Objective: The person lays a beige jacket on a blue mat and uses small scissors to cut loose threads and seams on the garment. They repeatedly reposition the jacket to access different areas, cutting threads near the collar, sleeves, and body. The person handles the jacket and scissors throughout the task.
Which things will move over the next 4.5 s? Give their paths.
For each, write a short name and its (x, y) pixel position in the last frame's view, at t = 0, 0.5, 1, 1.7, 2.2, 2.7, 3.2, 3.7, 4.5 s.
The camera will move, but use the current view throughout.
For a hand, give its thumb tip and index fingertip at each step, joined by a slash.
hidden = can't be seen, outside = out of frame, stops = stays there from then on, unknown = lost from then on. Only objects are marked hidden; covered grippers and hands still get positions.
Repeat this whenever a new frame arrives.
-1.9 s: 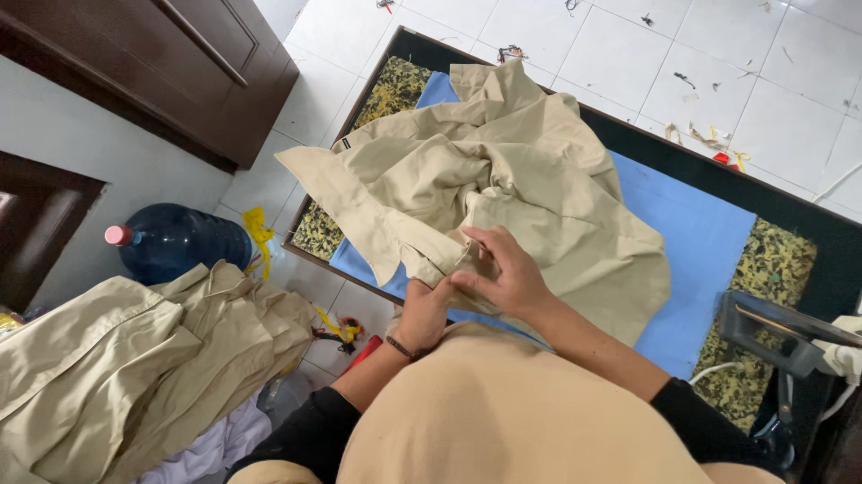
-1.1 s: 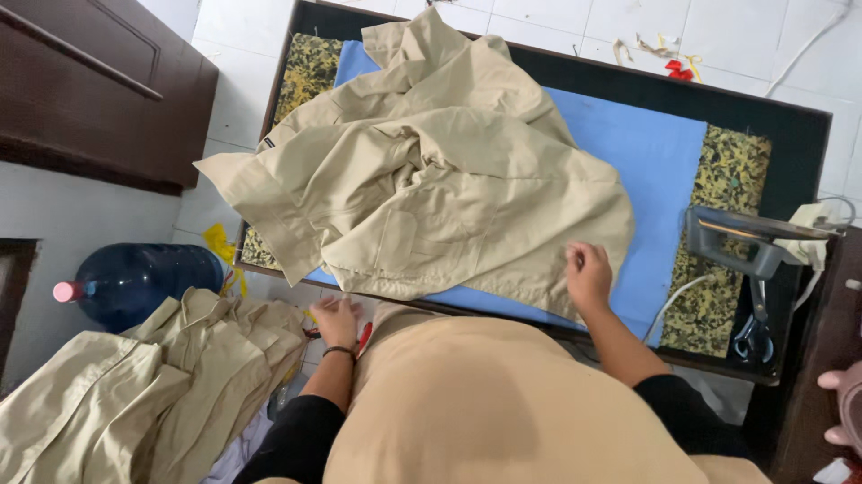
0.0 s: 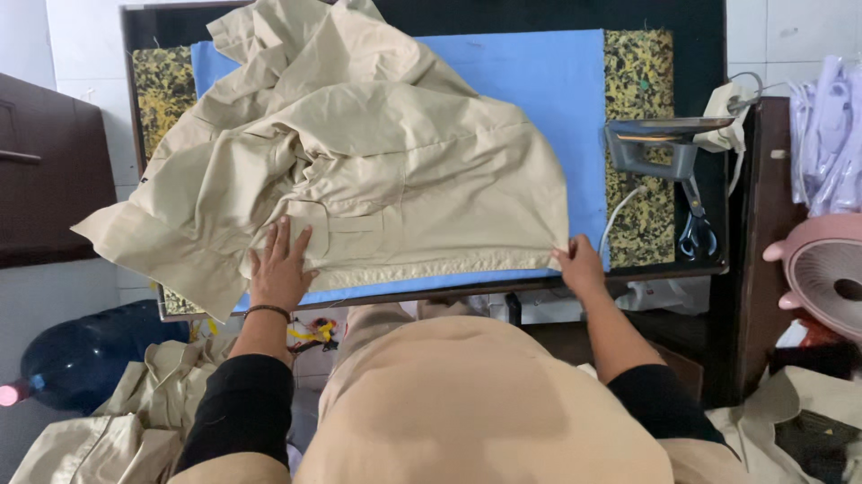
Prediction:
beige jacket: (337, 161) (342, 177) (338, 167) (320, 155) (322, 160) (329, 164) (339, 165) (334, 171) (335, 177)
small black thread snips: hidden hidden (384, 179) (381, 172) (384, 189) (386, 194) (416, 187) (416, 192) (423, 198)
left hand: (314, 273)/(309, 228) (333, 285)/(330, 285) (312, 233)/(317, 227) (299, 221)/(300, 204) (347, 212)/(335, 196) (334, 212)/(333, 214) (264, 280)/(269, 293) (349, 216)/(351, 211) (346, 247)/(352, 246)
right hand: (554, 252)/(569, 252) (560, 222)/(562, 215) (364, 187)/(368, 180) (360, 181)/(362, 187) (358, 189)/(364, 198) (360, 196)/(366, 176) (402, 193)/(402, 186) (402, 198)/(402, 191) (408, 206)/(407, 198)

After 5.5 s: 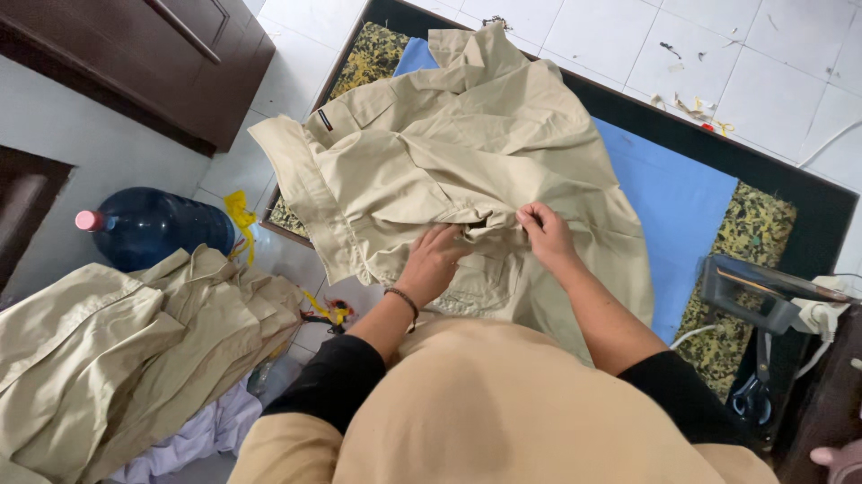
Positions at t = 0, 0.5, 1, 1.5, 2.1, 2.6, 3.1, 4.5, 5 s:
beige jacket: (469, 181) (470, 177) (478, 182) (474, 181) (474, 181) (452, 179) (417, 176) (459, 203) (467, 185)
small black thread snips: (541, 234) (544, 236) (551, 237) (511, 254) (521, 262) (536, 226) (456, 110) (635, 275) (582, 242)
left hand: (456, 266)/(469, 251) (497, 250)/(486, 229) (509, 248)/(504, 247) (503, 239)/(494, 241) (449, 257)/(450, 270) (312, 192)/(298, 197) (256, 262)/(269, 271) (334, 235)/(337, 217) (403, 225)/(398, 218)
right hand: (519, 212)/(521, 219) (526, 225)/(529, 232) (528, 230)/(530, 230) (511, 255)/(514, 250) (509, 266)/(508, 260) (517, 228)/(521, 235) (467, 116)/(447, 87) (633, 283)/(629, 263) (436, 233)/(433, 211)

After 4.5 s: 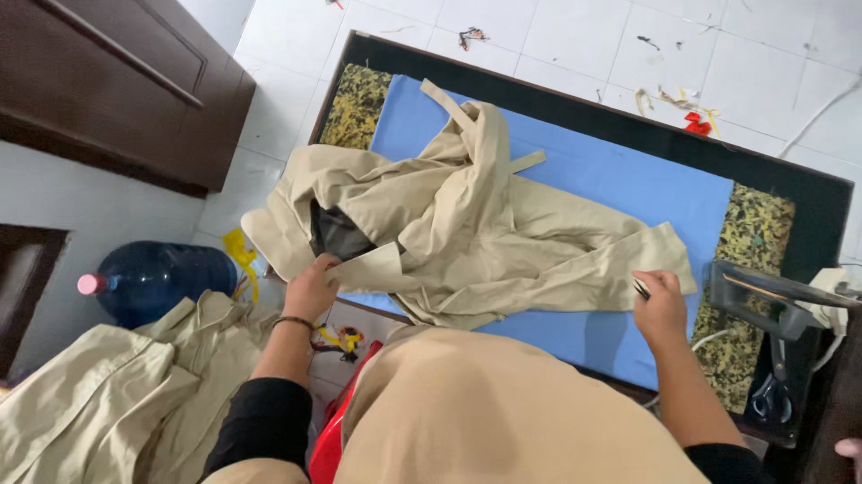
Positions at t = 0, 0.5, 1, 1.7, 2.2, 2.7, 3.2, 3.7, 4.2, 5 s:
beige jacket: (458, 235) (465, 226) (477, 221) (489, 217) (492, 214) (491, 214) (489, 214) (494, 212) (496, 211) (517, 227)
small black thread snips: (641, 288) (586, 267) (509, 238) (522, 243) (522, 239) (516, 238) (515, 239) (518, 234) (521, 250) (586, 293)
left hand: (338, 283)/(338, 264) (406, 272)/(400, 264) (469, 258)/(471, 255) (482, 237)/(482, 237) (487, 238)/(488, 242) (485, 240)/(485, 242) (482, 245)/(475, 235) (488, 245)/(486, 236) (476, 255)/(496, 244) (501, 286)/(516, 271)
right hand: (639, 296)/(633, 276) (440, 278)/(435, 255) (481, 228)/(480, 242) (507, 240)/(512, 228) (510, 234)/(512, 226) (508, 231)/(509, 224) (508, 236)/(510, 229) (515, 234)/(518, 231) (518, 251)/(520, 247) (558, 292)/(565, 273)

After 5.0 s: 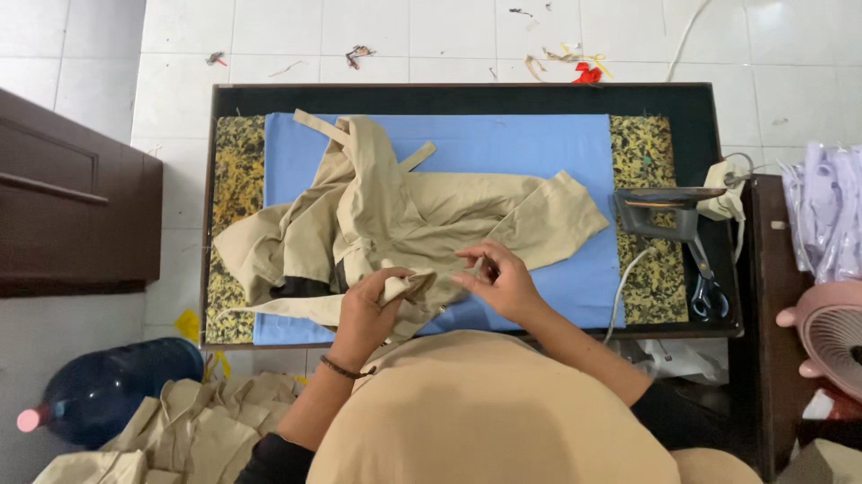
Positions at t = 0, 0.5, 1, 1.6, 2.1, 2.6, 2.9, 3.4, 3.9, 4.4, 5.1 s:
beige jacket: (397, 229) (394, 232) (391, 237) (392, 238) (392, 237) (388, 241) (385, 242) (376, 252) (367, 264) (381, 251) (375, 253)
small black thread snips: (482, 268) (452, 261) (449, 276) (447, 279) (450, 277) (448, 265) (447, 272) (408, 322) (443, 289) stops
left hand: (403, 288)/(410, 270) (412, 289)/(408, 277) (417, 290)/(409, 277) (416, 291)/(409, 274) (413, 299)/(413, 285) (420, 313)/(409, 289) (406, 312)/(391, 307) (384, 360)/(361, 353) (367, 310)/(359, 282) (384, 303)/(374, 275) (381, 306)/(373, 279)
right hand: (456, 275)/(459, 255) (421, 272)/(426, 273) (433, 280)/(426, 273) (430, 278)/(421, 273) (417, 289)/(419, 280) (423, 279)/(424, 290) (420, 288)/(424, 290) (387, 348)/(386, 336) (406, 310)/(400, 299) (437, 294)/(426, 273) (427, 300)/(423, 280)

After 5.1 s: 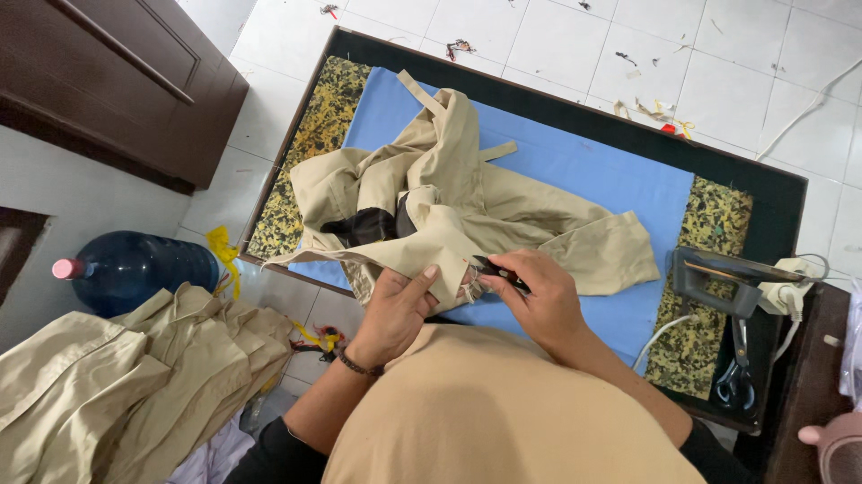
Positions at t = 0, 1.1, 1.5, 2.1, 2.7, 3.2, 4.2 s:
beige jacket: (455, 215) (459, 210) (456, 198) (462, 191) (455, 188) (454, 190) (440, 211)
small black thread snips: (501, 273) (494, 267) (504, 268) (494, 264) (541, 240) hidden hidden
left hand: (444, 265)/(443, 239) (446, 260)/(443, 235) (449, 244)/(445, 233) (474, 236)/(467, 234) (455, 226)/(454, 227) (422, 208)/(420, 202) (356, 246)/(357, 240)
right hand: (487, 276)/(491, 256) (485, 269)/(490, 256) (489, 273)/(497, 257) (493, 265)/(498, 260) (513, 224)/(511, 240) (496, 252)/(509, 220) (582, 306)/(581, 302)

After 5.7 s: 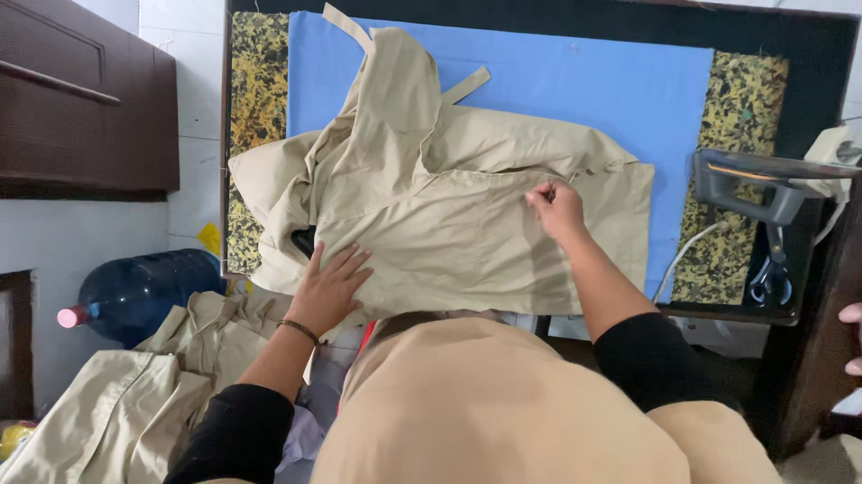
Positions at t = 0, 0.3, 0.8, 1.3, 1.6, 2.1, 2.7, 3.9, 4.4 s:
beige jacket: (431, 208) (432, 211) (428, 203) (427, 215) (432, 219) (434, 221) (420, 220) stops
small black thread snips: hidden hidden hidden hidden (487, 221) (539, 248) (448, 221) (448, 237) (594, 166)
left hand: (358, 308)/(369, 274) (358, 307)/(368, 273) (388, 137)/(356, 107) (468, 306)/(470, 303) (383, 202)/(378, 190) (386, 149)/(377, 155) (397, 210)/(400, 208) (404, 248)/(414, 239) (412, 253)/(420, 233)
right hand: (530, 194)/(535, 198) (511, 222)/(517, 220) (642, 268)/(638, 284) (509, 216)/(520, 209) (465, 223)/(479, 199) (521, 246)/(527, 227) (413, 221)/(416, 215) (412, 233)/(413, 229) (549, 154)/(563, 154)

